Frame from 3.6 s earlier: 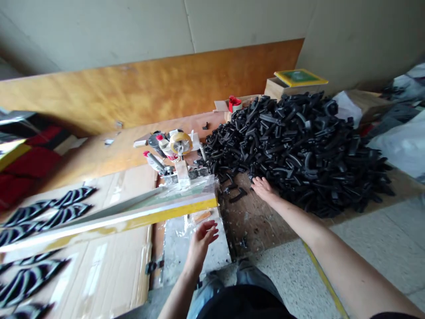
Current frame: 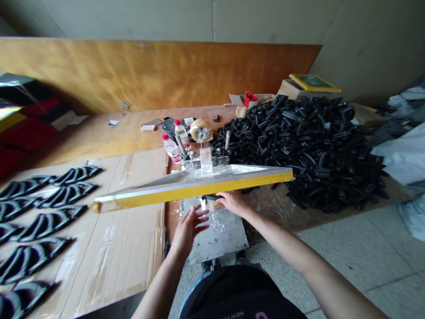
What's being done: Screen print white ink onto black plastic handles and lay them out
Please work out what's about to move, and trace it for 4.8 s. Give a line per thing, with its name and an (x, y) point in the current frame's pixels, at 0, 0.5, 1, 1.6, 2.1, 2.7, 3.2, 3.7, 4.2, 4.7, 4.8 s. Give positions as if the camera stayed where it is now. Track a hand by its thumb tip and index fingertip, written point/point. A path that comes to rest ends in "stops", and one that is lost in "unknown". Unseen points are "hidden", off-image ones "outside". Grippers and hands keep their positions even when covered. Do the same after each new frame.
yellow-edged printing screen frame: (203, 182) (203, 182) (203, 182) (204, 180) (212, 219) (213, 217) (213, 218) (210, 180) stops
small ink-stained squeegee: (206, 159) (206, 159) (206, 159) (206, 159) (206, 159) (215, 201) (206, 178) (209, 157) stops
black plastic handle: (212, 197) (146, 236) (141, 248) stops
black plastic handle: hidden hidden (250, 187) (211, 198) hidden hidden hidden (217, 197) (162, 229) (131, 255) (125, 261)
black plastic handle: hidden hidden hidden hidden hidden hidden hidden hidden (246, 196) (244, 192) (226, 197)
left hand: (193, 203)/(198, 203) (153, 234)/(150, 243) (157, 213)/(158, 219) (144, 180)/(164, 183) (168, 218)/(176, 213) (185, 224)/(182, 214) (180, 223)/(176, 212) (158, 184)/(164, 177) (168, 230)/(175, 239) (142, 235)/(139, 247) (145, 222)/(147, 228)
right hand: (215, 206)/(214, 202) (271, 186)/(267, 184) (248, 189)/(250, 185) (212, 206)/(207, 199) (237, 171)/(235, 165) (218, 201)/(217, 205) (206, 185)/(201, 175) (227, 189)/(227, 183) (225, 208)/(222, 206) (244, 195)/(246, 192) (232, 197)/(231, 194)

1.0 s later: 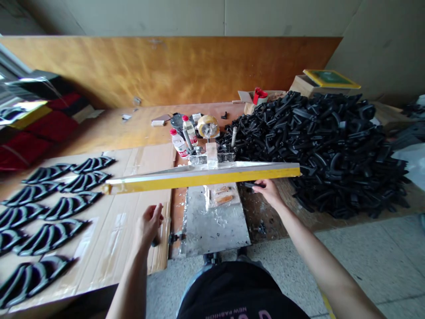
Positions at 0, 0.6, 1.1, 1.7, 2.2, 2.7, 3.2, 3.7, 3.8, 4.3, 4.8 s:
yellow-edged printing screen frame: (209, 174) (208, 174) (214, 214) (216, 212) (216, 213) (214, 175) (213, 172) (213, 172) (213, 172) (211, 174) (217, 212)
small ink-stained squeegee: (212, 154) (212, 154) (212, 154) (218, 196) (210, 174) (215, 153) (215, 153) (215, 153) (215, 153) (215, 153) (215, 167)
black plastic handle: (254, 185) (215, 193) hidden hidden hidden (221, 193) (167, 220) (137, 240) (131, 246) stops
black plastic handle: hidden hidden hidden hidden hidden hidden (250, 194) (248, 189) (230, 193) (214, 195) hidden
left hand: (163, 204)/(163, 210) (151, 171)/(170, 175) (172, 209)/(180, 206) (189, 217)/(186, 207) (184, 215)/(181, 204) (164, 176)/(170, 170) (173, 221)/(179, 230) (148, 224)/(146, 235) (151, 212)/(153, 218) (155, 176)/(170, 173) (185, 216)/(182, 206)
right hand: (252, 187)/(255, 183) (215, 201)/(211, 194) (241, 169)/(240, 162) (222, 197)/(220, 201) (211, 181)/(206, 170) (231, 186)/(231, 180) (228, 205)/(226, 203) (248, 192)/(250, 190) (235, 194)/(235, 191) (219, 196)/(217, 194) (225, 170)/(221, 159)

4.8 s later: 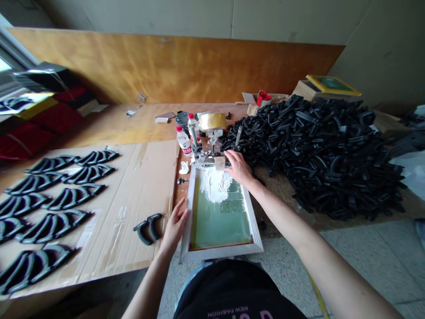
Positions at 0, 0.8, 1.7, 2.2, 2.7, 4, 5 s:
yellow-edged printing screen frame: (220, 208) (219, 208) (222, 167) (222, 167) (222, 167) (219, 207) (221, 167)
small ink-stained squeegee: (220, 164) (221, 197) (217, 151) (217, 151) (217, 151) (218, 185) (208, 160)
black plastic handle: hidden hidden (219, 191) hidden hidden (135, 236) (135, 236)
black plastic handle: hidden hidden hidden (254, 188) (223, 190) hidden (220, 191)
left hand: (190, 210)/(186, 201) (192, 210)/(190, 204) (212, 198)/(217, 200) unknown
right hand: (229, 168)/(226, 157) (221, 196)/(218, 197) (225, 198)/(222, 196) (259, 189)/(253, 187) (229, 192)/(225, 190) (222, 188)/(220, 193) (227, 195)/(225, 191)

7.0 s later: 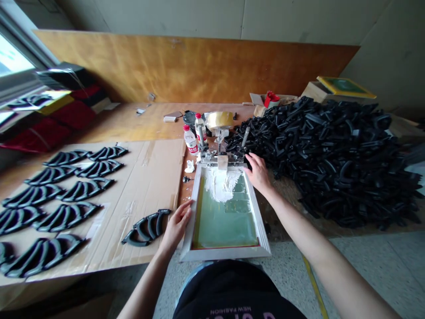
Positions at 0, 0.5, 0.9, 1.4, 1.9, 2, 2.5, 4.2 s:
yellow-edged printing screen frame: (224, 209) (227, 187) (228, 191) (224, 209) (224, 207) (224, 207) (224, 210) (226, 173)
small ink-stained squeegee: (222, 164) (222, 164) (222, 164) (220, 171) (219, 194) (222, 191) (221, 168) (223, 155)
left hand: (192, 208)/(193, 203) (173, 176)/(188, 175) (175, 179)/(188, 178) (196, 210)/(193, 202) (195, 209)/(193, 203) (195, 210)/(193, 203) (193, 206)/(191, 199) unknown

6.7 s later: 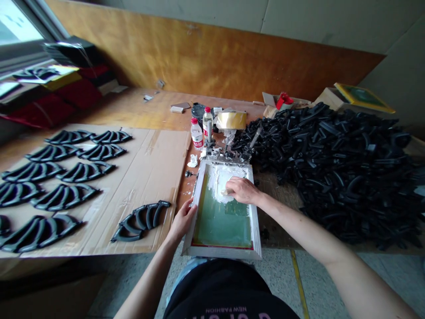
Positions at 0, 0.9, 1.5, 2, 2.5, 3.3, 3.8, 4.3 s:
yellow-edged printing screen frame: (224, 206) (233, 168) (253, 162) stops
small ink-stained squeegee: (229, 190) (234, 149) stops
black plastic handle: (159, 213) (159, 213) (159, 213) (152, 208) (140, 206) stops
black plastic handle: (149, 216) (149, 216) (149, 216) (144, 211) (140, 199) (137, 197) (135, 198) (149, 162)
black plastic handle: (140, 220) (140, 220) (140, 220) (140, 220) (134, 204) (130, 202) (128, 202) (141, 161)
black plastic handle: (131, 225) (131, 225) (131, 225) (131, 225) (122, 213) (118, 210) (115, 207) (132, 162)
black plastic handle: (123, 234) (123, 234) (123, 234) (123, 234) (108, 220) (104, 216) (100, 213) (121, 164)
black plastic handle: hidden (232, 190) (165, 227) (88, 251) (78, 231) (76, 226) (73, 222) (106, 166)
left hand: (197, 206)/(195, 200) (184, 159)/(193, 158) (169, 223)/(179, 229) (117, 244)/(125, 255) (113, 229)/(115, 225) (115, 220)/(117, 216) (109, 221)/(115, 216) (126, 179)/(126, 172)
right hand: (229, 192)/(229, 195) (246, 181)/(244, 183) (180, 231)/(181, 228) (138, 229)/(144, 222) (131, 213)/(139, 209) (130, 212)/(135, 208) (115, 223)/(118, 217) (134, 174)/(137, 171)

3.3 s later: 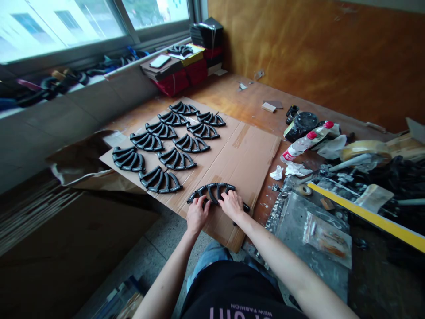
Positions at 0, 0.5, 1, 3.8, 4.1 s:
black plastic handle: (244, 208) (244, 208) (244, 208) (259, 215) (260, 217)
black plastic handle: (228, 190) (227, 190) (245, 159) (286, 142) (286, 142)
black plastic handle: (220, 191) (219, 189) (238, 156) (284, 141) (284, 141)
black plastic handle: (212, 193) (211, 190) (231, 154) (281, 139) (281, 139)
black plastic handle: (203, 194) (203, 191) (224, 152) (279, 139) (279, 139)
black plastic handle: (194, 198) (194, 195) (217, 152) (277, 139) (277, 139)
left hand: (209, 201)/(206, 196) (204, 201)/(205, 196) (225, 169)/(224, 161) (277, 222)/(266, 217) (278, 222)/(266, 217)
right hand: (220, 201)/(222, 197) (207, 204)/(207, 197) (226, 164)/(227, 161) (380, 281)/(373, 268) (384, 279)/(374, 260)

